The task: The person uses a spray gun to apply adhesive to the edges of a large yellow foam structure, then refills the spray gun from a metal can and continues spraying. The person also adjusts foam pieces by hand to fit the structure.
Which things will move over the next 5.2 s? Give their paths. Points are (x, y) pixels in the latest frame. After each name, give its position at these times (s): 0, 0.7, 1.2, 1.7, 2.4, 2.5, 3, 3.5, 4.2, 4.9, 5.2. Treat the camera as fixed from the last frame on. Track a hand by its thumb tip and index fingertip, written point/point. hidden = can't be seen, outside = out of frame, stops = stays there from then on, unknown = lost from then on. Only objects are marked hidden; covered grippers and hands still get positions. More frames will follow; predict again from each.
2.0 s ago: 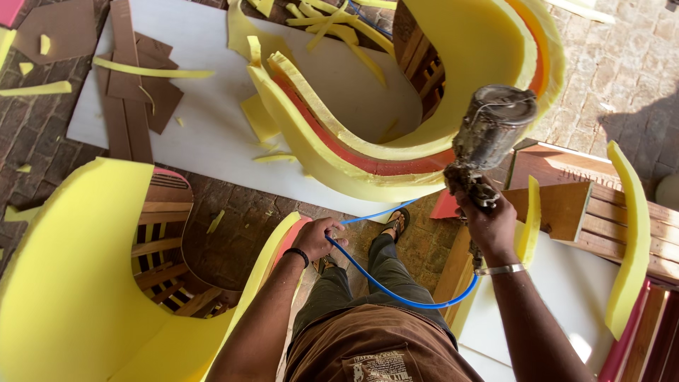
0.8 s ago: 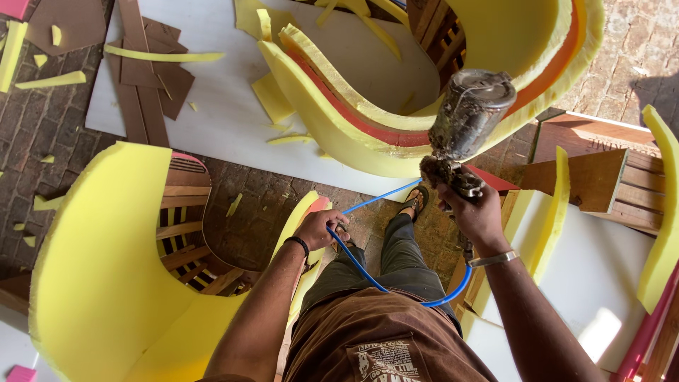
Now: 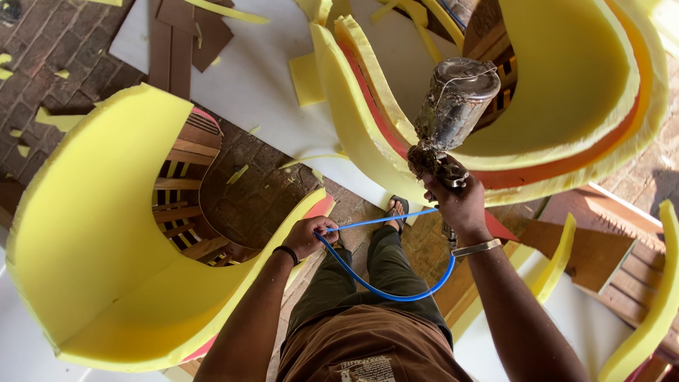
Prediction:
metal spray gun with cup: (448, 129) (420, 83) (402, 20) outside (439, 59) (443, 67) (540, 193) outside outside (674, 200) (585, 212)
blue air hose: (373, 290) (378, 258) (379, 223) (374, 205) (379, 247) (381, 254) (400, 308) (464, 297) (508, 266) (452, 300) (409, 316)
left hand: (339, 238)/(337, 229) (328, 219)/(329, 218) (322, 207)/(324, 210) (318, 200)/(321, 207) (331, 206)/(332, 207) (334, 211)/(335, 212) (368, 252)/(365, 231) (414, 255)/(410, 237) (450, 234)/(444, 220) (409, 245)/(411, 226) (368, 253)/(383, 239)
right hand: (427, 179)/(436, 161) (413, 135)/(418, 116) (394, 73)/(398, 58) (382, 46)/(390, 28) (423, 113)/(437, 92) (426, 121)/(439, 101) (505, 228)/(513, 220) outside outside (619, 229)/(630, 218) (542, 246)/(551, 229)

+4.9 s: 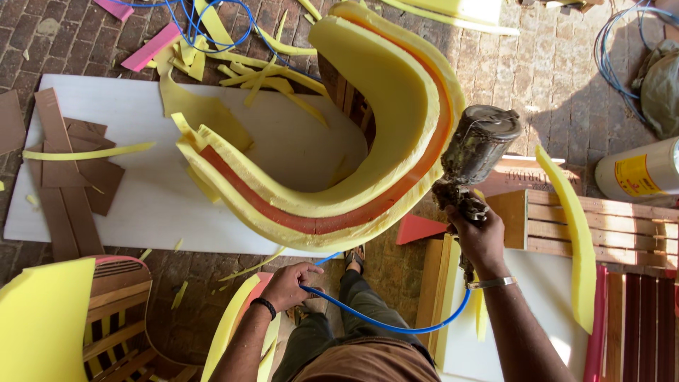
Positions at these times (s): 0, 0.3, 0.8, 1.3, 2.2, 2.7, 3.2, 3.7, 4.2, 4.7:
metal spray gun with cup: (471, 168) (423, 204) (456, 212) (552, 126) (627, 109) outside (436, 44) (402, 50) (315, 43) (197, 22)
blue air hose: (380, 325) (354, 359) (364, 359) (401, 296) (582, 281) (410, 120) (214, 113) (188, 101) (116, 35) (22, 55)
left hand: (322, 294)/(319, 275) (294, 318)/(302, 297) (307, 328)/(308, 304) (337, 300)/(341, 283) (609, 132)/(610, 136) outside outside outside outside outside
right hand: (450, 207)/(457, 193) (407, 247)/(413, 227) (436, 251)/(445, 232) (512, 167)/(522, 153) unknown

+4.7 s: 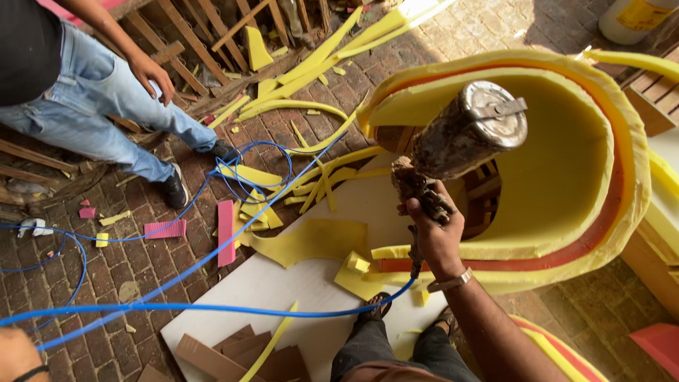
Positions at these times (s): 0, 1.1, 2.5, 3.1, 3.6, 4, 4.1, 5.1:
metal spray gun with cup: (451, 154) (614, 328) (548, 303) (562, 333) (578, 360) (580, 352) (579, 351) (467, 336)
blue air hose: (212, 309) outside outside outside outside outside outside (315, 342)
left hand: (39, 322)/(42, 302) (394, 369)/(388, 362) (378, 371)/(368, 348) (371, 355)/(370, 332) (368, 372)/(366, 346) outside/(349, 352) outside/(351, 351) (309, 286)/(313, 264)
right hand: (412, 201)/(415, 183) (573, 354)/(592, 341) (519, 341)/(539, 323) (524, 366)/(538, 349) outside/(545, 368) (529, 379)/(538, 361) (527, 379)/(536, 362) (419, 342)/(438, 340)

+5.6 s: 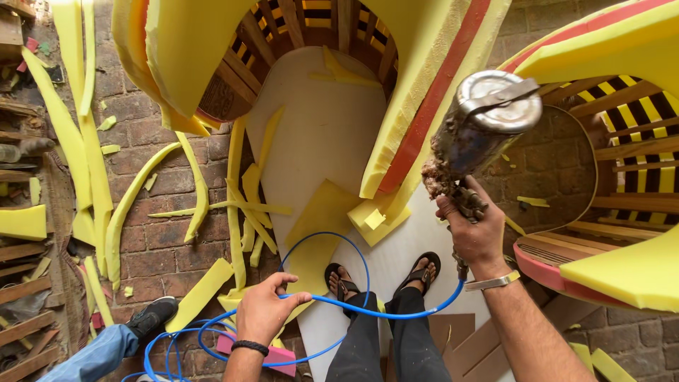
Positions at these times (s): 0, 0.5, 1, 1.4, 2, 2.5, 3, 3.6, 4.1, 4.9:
metal spray gun with cup: (472, 143) (474, 136) (496, 122) (449, 167) (413, 193) (406, 188) (403, 185) (452, 209) (459, 240) (420, 211)
blue air hose: (371, 313) (366, 308) (364, 299) (358, 319) (344, 340) (339, 344) (340, 345) (330, 357) (361, 381) (324, 308)
small yellow foam strip: (373, 220) (373, 220) (373, 220) (373, 220) (373, 220) (373, 220) (373, 220) (373, 220) (357, 217) (271, 182)
left hand: (309, 297)/(290, 280) (301, 297)/(285, 282) (301, 293)/(286, 278) (300, 298)/(284, 281) (291, 318)/(276, 299) (286, 325)/(271, 305) (291, 331)/(277, 311) (326, 300)/(316, 288) (366, 217)/(354, 207) (290, 184)/(270, 173)
right hand: (442, 200)/(458, 175) (438, 194)/(454, 171) (447, 183)/(462, 162) (421, 220)/(435, 197) (394, 242)/(413, 221) (387, 240)/(402, 217) (388, 234)/(402, 212) (415, 251)/(421, 236) (425, 279)/(431, 260) (391, 244)/(397, 232)

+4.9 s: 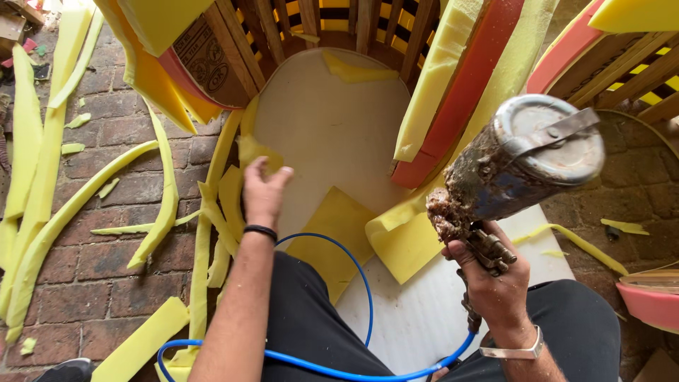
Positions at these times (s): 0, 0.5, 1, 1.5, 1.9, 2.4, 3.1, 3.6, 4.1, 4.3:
metal spray gun with cup: (504, 178) (511, 194) (641, 179) (605, 210) (582, 218) outside outside (678, 107) (556, 187) (569, 182)
blue air hose: (329, 372) (327, 372) (344, 381) (387, 381) outside (401, 346) (428, 298) (417, 323) (391, 358) (391, 356)
small yellow foam strip: (258, 154) (281, 140) stops
left hand: (286, 168)/(260, 156) (317, 192)/(317, 182) (395, 360)/(399, 334) outside/(367, 367) (361, 378)/(369, 353) (377, 348)/(383, 320) (399, 297)/(398, 270) (388, 314)/(392, 281) (367, 340)/(377, 311) (370, 340)/(378, 310)
right hand: (453, 245)/(460, 227) (451, 256)/(462, 239) (521, 239)/(528, 221) (508, 269)/(525, 248) (497, 277)/(511, 255) (554, 226)/(570, 210) (616, 140)/(641, 103) (554, 199)/(578, 166) (487, 261)/(505, 234) (491, 255)/(507, 230)

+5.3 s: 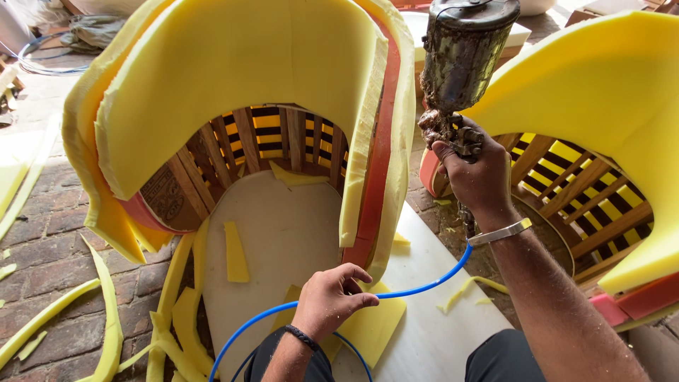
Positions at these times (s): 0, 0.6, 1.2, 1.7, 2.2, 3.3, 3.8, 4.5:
metal spray gun with cup: (458, 80) (406, 144) (398, 208) (440, 113) (434, 145) (410, 218) (447, 134) (456, 91)
blue air hose: (387, 296) (369, 338) outside (370, 316) (372, 340) outside (383, 337) (399, 354)
left hand: (378, 302)/(366, 283) (347, 338)/(338, 314) (322, 380)/(318, 354) (351, 321)/(338, 302) (350, 341)/(341, 320) outside/(339, 357) (359, 339)/(344, 319) (371, 369)/(345, 347)
right hand: (437, 144)/(444, 124) (397, 207)/(412, 181) (385, 264)/(398, 243) (415, 173)/(423, 156) (409, 209)/(413, 190) (395, 274)/(399, 253) (420, 194)/(425, 176) (432, 149)/(437, 136)

